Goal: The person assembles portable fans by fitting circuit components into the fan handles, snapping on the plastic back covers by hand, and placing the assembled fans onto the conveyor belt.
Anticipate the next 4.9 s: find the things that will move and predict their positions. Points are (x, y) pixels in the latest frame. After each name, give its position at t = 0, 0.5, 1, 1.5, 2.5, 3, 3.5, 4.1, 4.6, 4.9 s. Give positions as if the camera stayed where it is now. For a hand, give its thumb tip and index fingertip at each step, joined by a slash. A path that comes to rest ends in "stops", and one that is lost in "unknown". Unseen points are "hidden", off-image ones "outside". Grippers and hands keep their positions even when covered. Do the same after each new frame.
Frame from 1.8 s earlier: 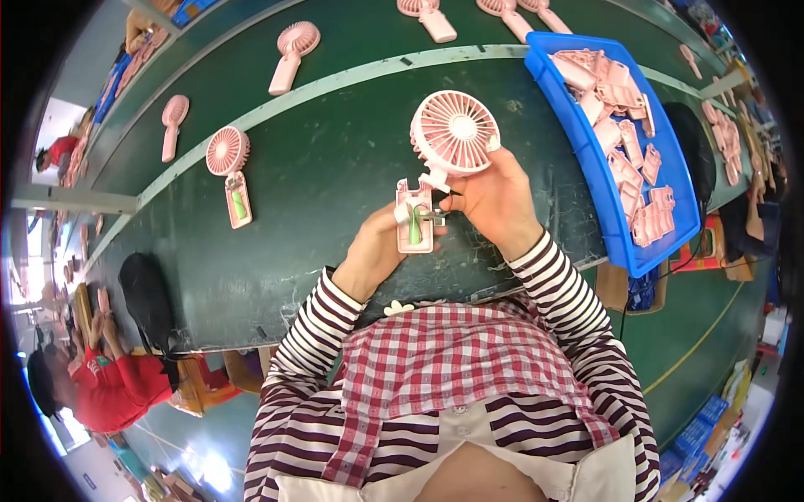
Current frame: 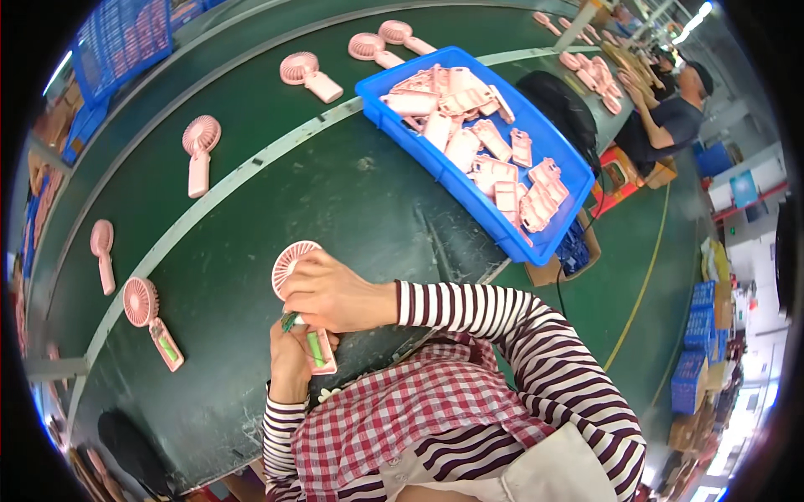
left hand: (300, 312)/(315, 312) (299, 318)/(313, 317) (299, 299)/(315, 290) (295, 301)/(314, 296) (298, 303)/(319, 291) (302, 305)/(324, 299) (322, 317)/(331, 311) (321, 319)/(331, 312) (313, 313)/(327, 307) (316, 308)/(323, 301)
right hand: (308, 316)/(299, 311) (323, 332)/(316, 324) (337, 321)/(333, 320) (336, 312)/(324, 310) (337, 298)/(326, 298) (345, 308)/(326, 305) (339, 320)/(328, 311) (338, 321)/(333, 311) (336, 315)/(331, 307) (333, 308)/(326, 302)

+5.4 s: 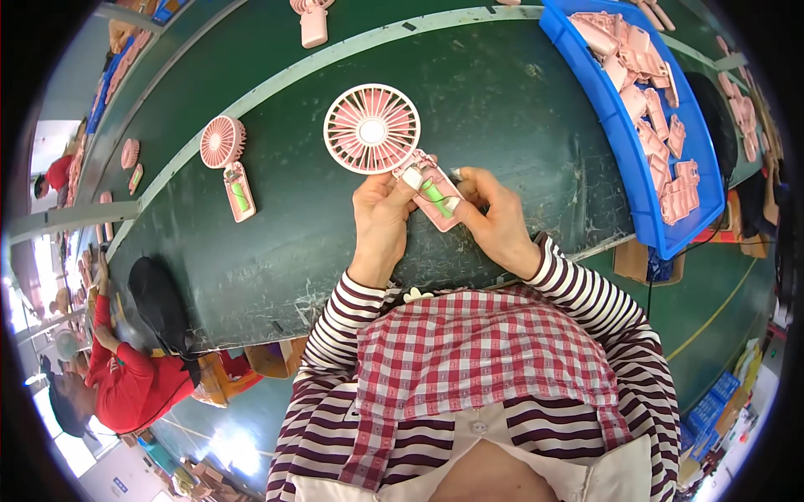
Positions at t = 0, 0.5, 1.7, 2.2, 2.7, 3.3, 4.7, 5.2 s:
pink handheld fan: (398, 157) (399, 161) (425, 171) (412, 188) (433, 188) (436, 185) (435, 183) (427, 175)
pink plastic handle cover: hidden hidden (657, 51) (652, 52) (459, 182) (471, 212) (445, 219) (444, 218)
left hand: (414, 171)/(418, 154) (415, 175)/(418, 163) (422, 184)/(433, 180) (415, 196)/(423, 191) (443, 193)/(453, 192) (434, 184)/(457, 187) (439, 182)/(454, 185) (426, 181)/(444, 173)
right hand: (456, 205)/(458, 173) (463, 202)/(463, 143) (656, 79)/(654, 63) (644, 76)/(640, 45) (483, 201)/(472, 156) (499, 229)/(497, 178) (465, 228)/(472, 188) (451, 218)/(452, 217)

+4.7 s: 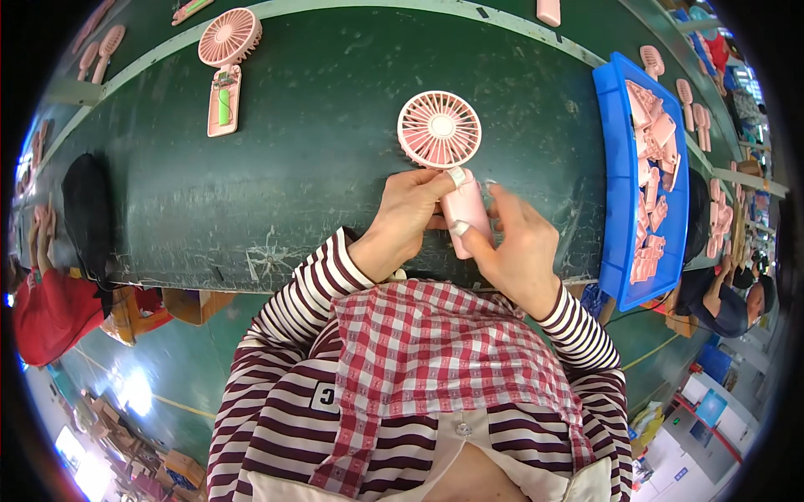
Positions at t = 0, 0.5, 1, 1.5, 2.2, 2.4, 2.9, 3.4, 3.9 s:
pink handheld fan: (450, 169) (449, 160) (452, 159) (446, 144) outside outside stops
pink plastic handle cover: (467, 213) (471, 212) (476, 210) (465, 192) outside outside stops
pink handheld fan: (191, 9) (191, 9) (191, 9) (191, 9) (191, 9) (191, 9) outside (462, 161) (473, 160)
left hand: (458, 171)/(465, 179) (451, 166)/(466, 164) (468, 182)/(475, 167) (458, 170)/(465, 154) outside outside outside (437, 87)/(458, 104) (411, 122)/(406, 96)
right hand: (470, 226)/(492, 190) (459, 211)/(454, 209) (455, 214)/(453, 199) (448, 192)/(445, 179) unknown

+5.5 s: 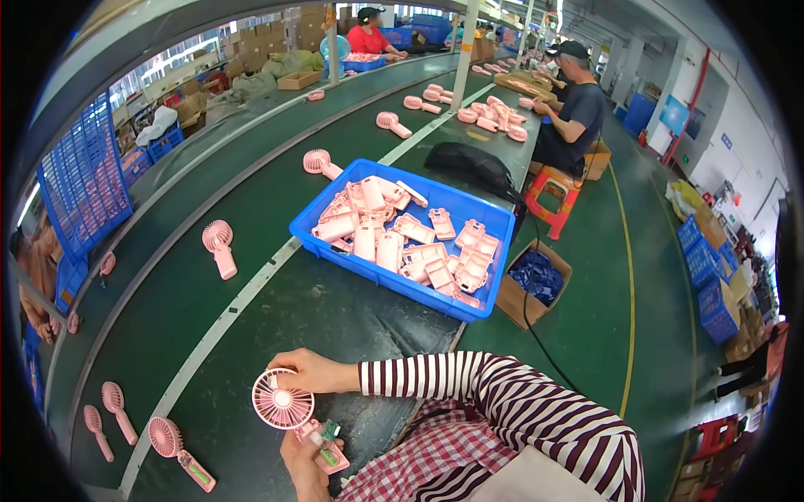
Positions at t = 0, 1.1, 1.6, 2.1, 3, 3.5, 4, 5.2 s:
pink handheld fan: (299, 418) (306, 408) (313, 402) (302, 389) (274, 406) (288, 411) (280, 409) (291, 410)
left hand: (322, 434)/(314, 421) (318, 413)/(313, 411) (322, 410)/(319, 407) (337, 405)/(324, 391) (286, 401)/(296, 396) (303, 403)/(313, 398) (289, 405)/(299, 396) (290, 402)/(304, 390)
right hand: (278, 382)/(270, 374) (287, 373)/(278, 360) (295, 368)/(287, 355) (303, 326)/(297, 324) (320, 380)/(307, 365) (313, 401)/(304, 396) (328, 412)/(318, 411) (316, 387)/(310, 388)

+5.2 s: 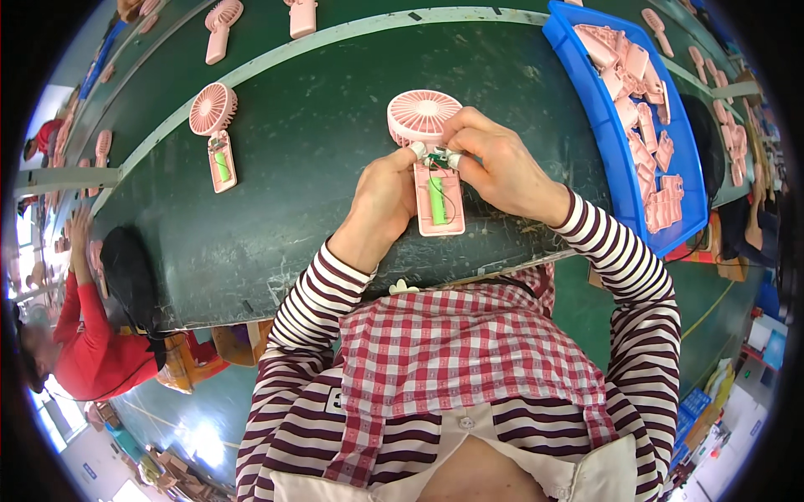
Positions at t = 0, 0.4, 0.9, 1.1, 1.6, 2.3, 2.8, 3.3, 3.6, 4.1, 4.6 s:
pink handheld fan: (431, 157) (432, 159) (434, 158) (427, 158) (417, 163) (417, 162) (419, 162) (398, 136) (383, 123) (383, 118) (393, 108)
left hand: (414, 146)/(438, 146) (412, 148)/(436, 146) (419, 148)/(440, 156) (421, 172)/(431, 168) (414, 177)/(424, 174) (415, 175)/(424, 174) (417, 169)/(428, 172) (405, 148)/(411, 141) (398, 129)/(404, 121) (401, 126)/(403, 112) (401, 129)/(406, 113)
right hand: (466, 156)/(459, 151) (466, 163)/(454, 157) (455, 183)/(449, 166) (443, 196)/(432, 171) (427, 189)/(426, 175) (431, 191)/(429, 177) (429, 192)/(432, 181) (422, 165)/(428, 151) (405, 165)/(415, 143) (429, 148)/(436, 139) (437, 140)/(448, 117)

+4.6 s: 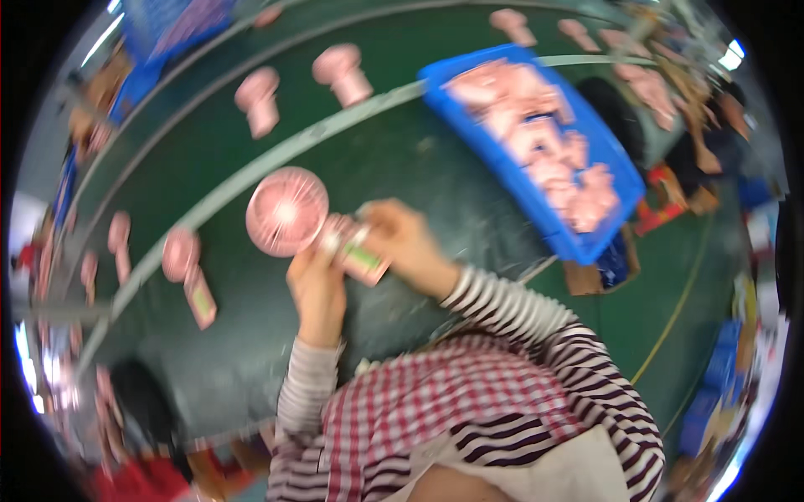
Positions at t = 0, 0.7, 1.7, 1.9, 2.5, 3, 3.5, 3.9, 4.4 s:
pink handheld fan: (315, 226) (306, 229) (313, 232) (327, 245) (327, 260) (332, 257) (333, 264) (334, 267) (351, 263)
pink plastic handle cover: hidden hidden hidden hidden hidden (528, 86) (352, 260) (353, 263) (398, 231)
left hand: (327, 241)/(328, 225) (323, 233)/(325, 221) (326, 243)/(328, 232) (338, 256)/(343, 246) (334, 267)/(341, 260) (333, 266)/(341, 261) (337, 274)/(342, 260) (338, 278)/(344, 263) (356, 263)/(364, 259)
right hand: (358, 240)/(362, 216) (385, 234)/(381, 199) (388, 281)/(369, 273) (391, 299)/(377, 293) (531, 134)/(534, 127) (506, 116)/(508, 100) (349, 268)/(335, 239) (360, 283)/(349, 248) (398, 244)/(396, 208)

